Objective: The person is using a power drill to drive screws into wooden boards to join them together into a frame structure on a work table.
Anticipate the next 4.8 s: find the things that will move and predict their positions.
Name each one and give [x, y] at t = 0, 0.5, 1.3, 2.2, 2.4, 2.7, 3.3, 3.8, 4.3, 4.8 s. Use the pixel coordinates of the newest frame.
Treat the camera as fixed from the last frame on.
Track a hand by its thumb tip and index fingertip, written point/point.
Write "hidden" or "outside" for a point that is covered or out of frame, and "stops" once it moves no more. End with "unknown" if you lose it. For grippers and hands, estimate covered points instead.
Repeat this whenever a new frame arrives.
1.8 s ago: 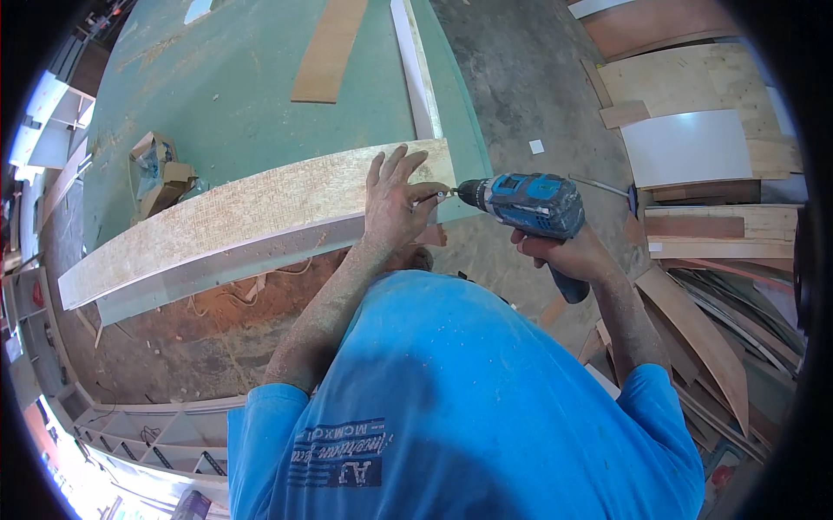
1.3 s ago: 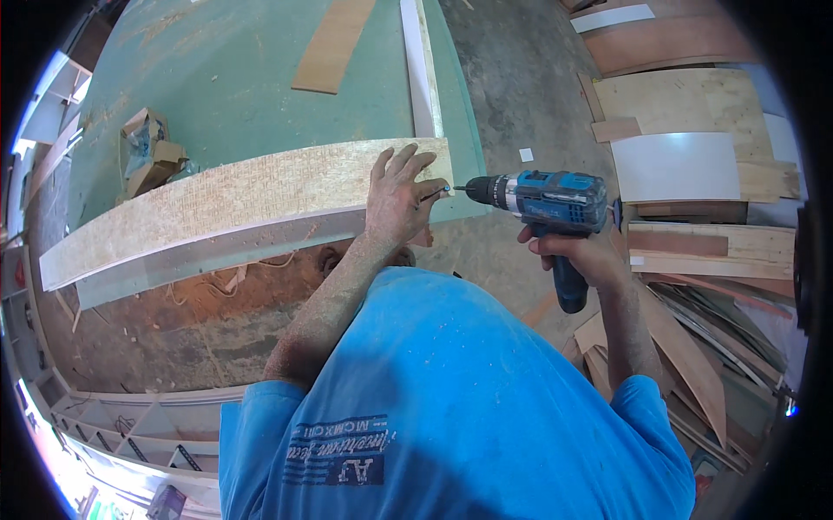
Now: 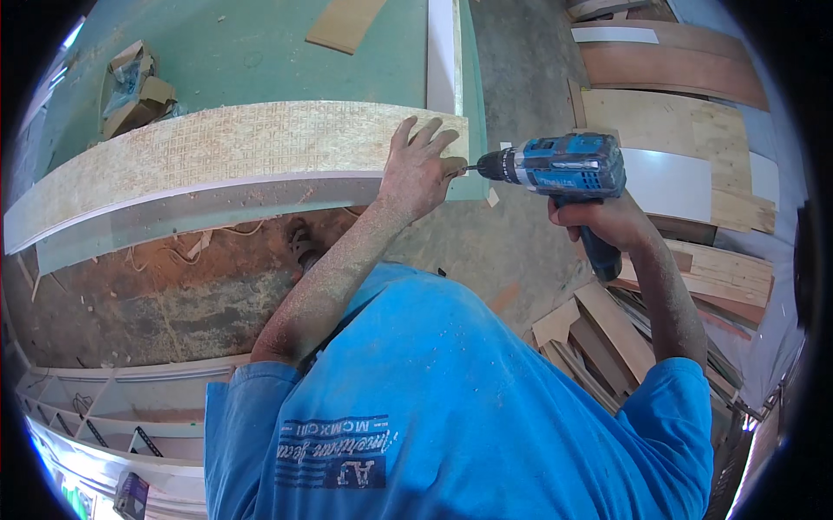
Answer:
blue cordless drill: [565, 166] [565, 169] [555, 167] [557, 170] [561, 177] [563, 182] [564, 197] [561, 198] [559, 201] [548, 199]
left hand: [455, 174]/[459, 166] [451, 174]/[458, 166] [447, 182]/[459, 151] [443, 179]/[448, 118] [441, 181]/[449, 120] [440, 180]/[450, 120] [437, 178]/[451, 122] [437, 179]/[450, 122] [440, 182]/[451, 126] [443, 183]/[449, 126]
right hand: [559, 220]/[554, 208] [557, 221]/[554, 209] [552, 219]/[540, 197] [549, 221]/[544, 206] [548, 226]/[546, 213] [547, 227]/[548, 217] [545, 235]/[544, 226] [542, 237]/[541, 226] [541, 237]/[539, 220] [540, 229]/[538, 199]

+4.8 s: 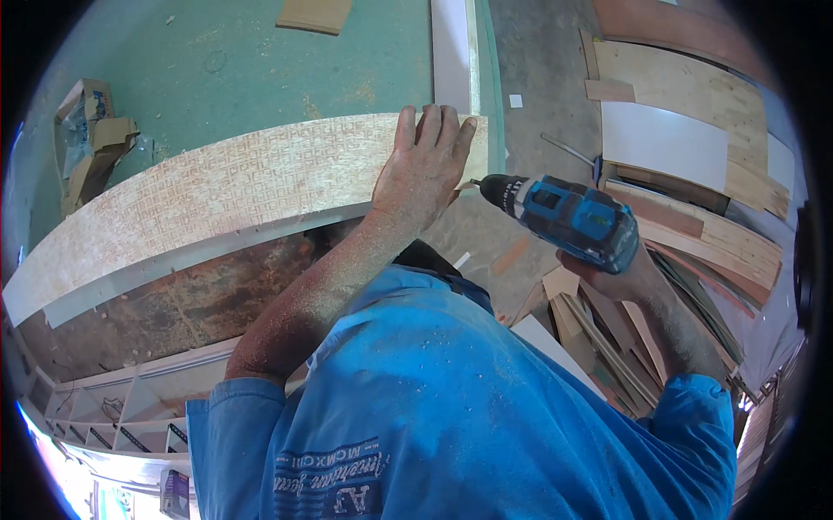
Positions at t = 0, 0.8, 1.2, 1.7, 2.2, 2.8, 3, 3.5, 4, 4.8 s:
blue cordless drill: [575, 221] [609, 220] [548, 258] [519, 226] [476, 241] [401, 317] [397, 324] [376, 314] [352, 358] [348, 364]
left hand: [457, 185]/[465, 121] [439, 181]/[449, 107] [431, 150]/[422, 88] [266, 219]/[214, 217] [171, 286]/[115, 282] [137, 237]/[96, 181] [134, 239]/[92, 190] [78, 116]/[78, 116] [123, 74]/[122, 67] [123, 85]/[121, 75]
right hand: [564, 255]/[564, 219] [592, 238]/[594, 227] [540, 273]/[540, 262] [518, 246]/[515, 239] [482, 259]/[480, 251] [391, 335]/[393, 321] [389, 342]/[387, 333] [371, 336]/[372, 333] [326, 370]/[329, 367] [329, 373]/[333, 371]

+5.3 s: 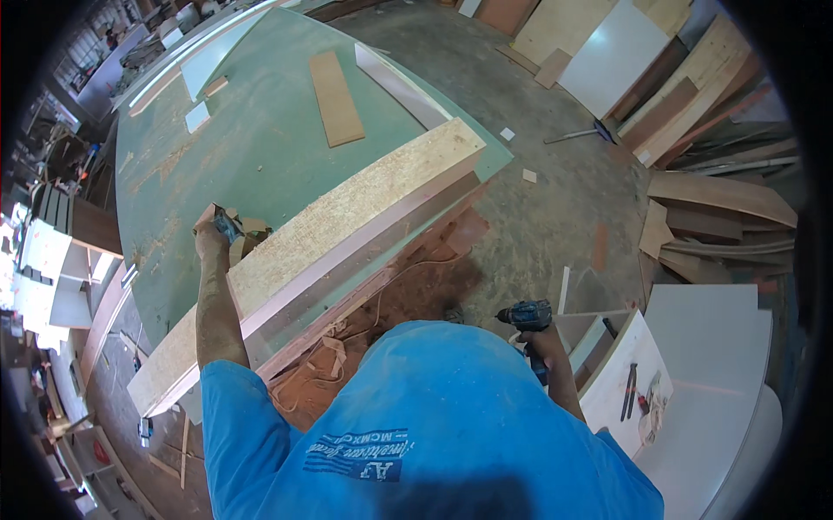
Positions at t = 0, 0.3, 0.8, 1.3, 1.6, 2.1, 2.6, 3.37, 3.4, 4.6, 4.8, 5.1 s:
blue cordless drill: [528, 316] [548, 274] [539, 206] [528, 206] [525, 205] [535, 171] [524, 138] [455, 126] [454, 125] [424, 130] [413, 130] [410, 129]
small metal screw: hidden hidden hidden [432, 217] [428, 212] [437, 171] [420, 166] [402, 194] [401, 195] [384, 205] [390, 198] [392, 197]
left hand: [227, 223]/[221, 222] [200, 236]/[197, 235] [380, 252]/[381, 246] [415, 220]/[423, 215] [419, 211]/[426, 207] [425, 189]/[406, 186] [387, 216]/[363, 176] [390, 212]/[366, 174] [391, 212]/[366, 174] [395, 213]/[373, 178] [401, 201]/[393, 193] [396, 200]/[392, 195]
right hand: [519, 338]/[521, 326] [544, 298]/[544, 286] [534, 234]/[528, 224] [522, 239]/[512, 225] [517, 239]/[507, 225] [532, 206]/[514, 189] [528, 174]/[508, 153] [479, 161]/[468, 158] [477, 161]/[467, 158] [448, 167]/[446, 159] [443, 164]/[441, 159] [447, 156]/[441, 157]

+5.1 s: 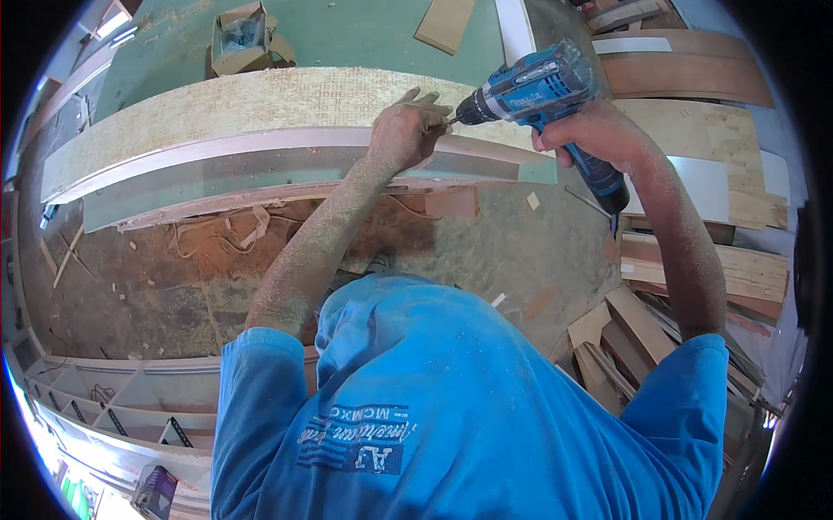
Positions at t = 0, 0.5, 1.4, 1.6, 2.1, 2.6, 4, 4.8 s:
blue cordless drill: [538, 88] [539, 90] [534, 95] [533, 98] [534, 93] [540, 104] [538, 123] [609, 139]
left hand: [444, 130]/[444, 123] [443, 129]/[447, 123] [443, 136]/[449, 123] [428, 138]/[438, 93] [423, 140]/[420, 77] [427, 141]/[421, 78] [432, 145]/[422, 82] [283, 32]/[272, 25]
right hand: [547, 142]/[539, 136] [550, 144]/[544, 139] [541, 144]/[540, 142] [537, 144]/[534, 142] [546, 144]/[537, 138] [544, 151]/[542, 145] [544, 154]/[531, 133] [588, 187]/[585, 152]

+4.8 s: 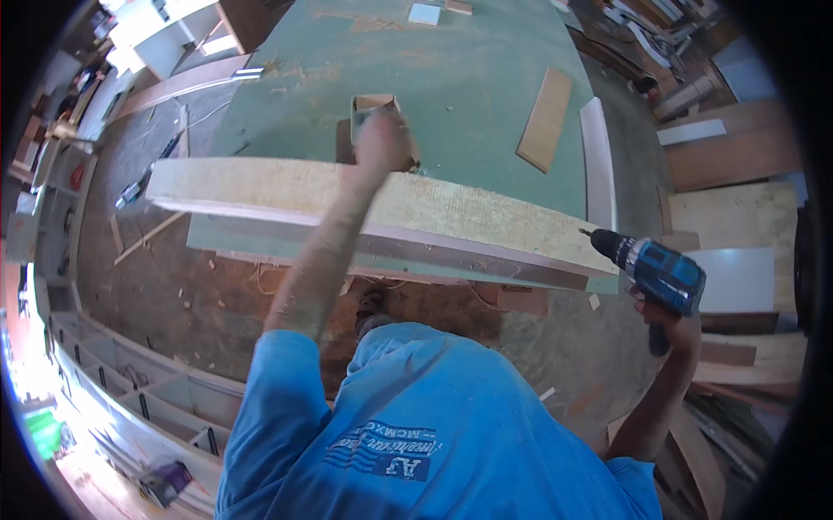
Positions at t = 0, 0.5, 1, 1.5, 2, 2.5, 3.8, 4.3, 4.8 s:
blue cordless drill: [660, 272] [581, 393] [532, 444] [488, 412] [436, 367] [412, 352] [539, 252] [480, 189] [476, 191]
small metal screw: hidden hidden hidden hidden [378, 252] [378, 244] [448, 225] stops
left hand: [416, 134]/[404, 122] [392, 136]/[391, 125] [382, 113]/[377, 108] [362, 236]/[372, 240] [364, 229]/[374, 238] [372, 225]/[381, 233] [442, 222]/[448, 224] stops
right hand: [639, 311]/[641, 281] [547, 409]/[567, 389] [497, 454]/[519, 438] [454, 422]/[469, 402] [391, 379]/[407, 359] [369, 359]/[388, 339] [514, 303]/[522, 272] [478, 251]/[494, 232] [472, 249]/[487, 226]

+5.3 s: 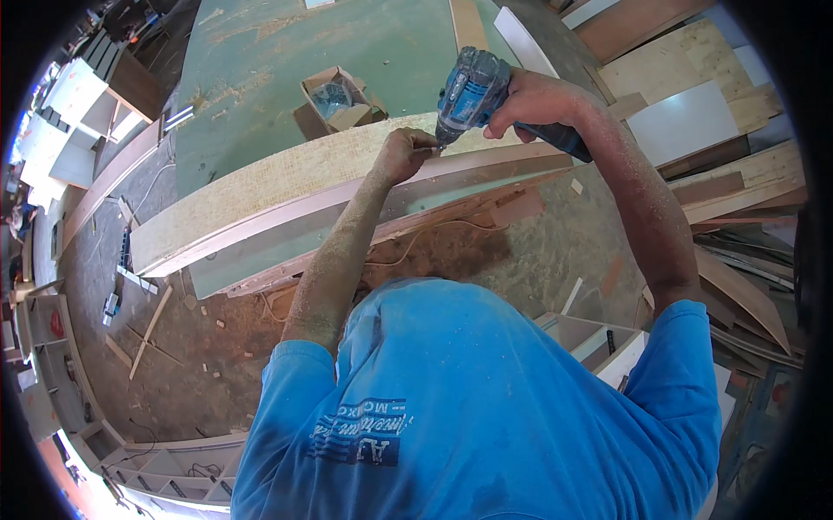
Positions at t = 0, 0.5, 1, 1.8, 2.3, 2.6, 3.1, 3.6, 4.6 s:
blue cordless drill: [474, 94] [476, 96] [482, 98] [472, 100] [483, 100] [496, 104] [503, 109] [510, 122] [502, 123]
left hand: [432, 153]/[438, 147] [432, 155]/[438, 149] [431, 155]/[439, 149] [418, 168]/[412, 120] [426, 171]/[413, 118] stops
right hand: [495, 137]/[494, 119] [507, 138]/[505, 126] [510, 138]/[501, 125] [500, 138]/[496, 127] [503, 140]/[502, 132] [509, 146]/[510, 141] [511, 151]/[512, 146] [509, 158]/[514, 156] [509, 158]/[509, 151]

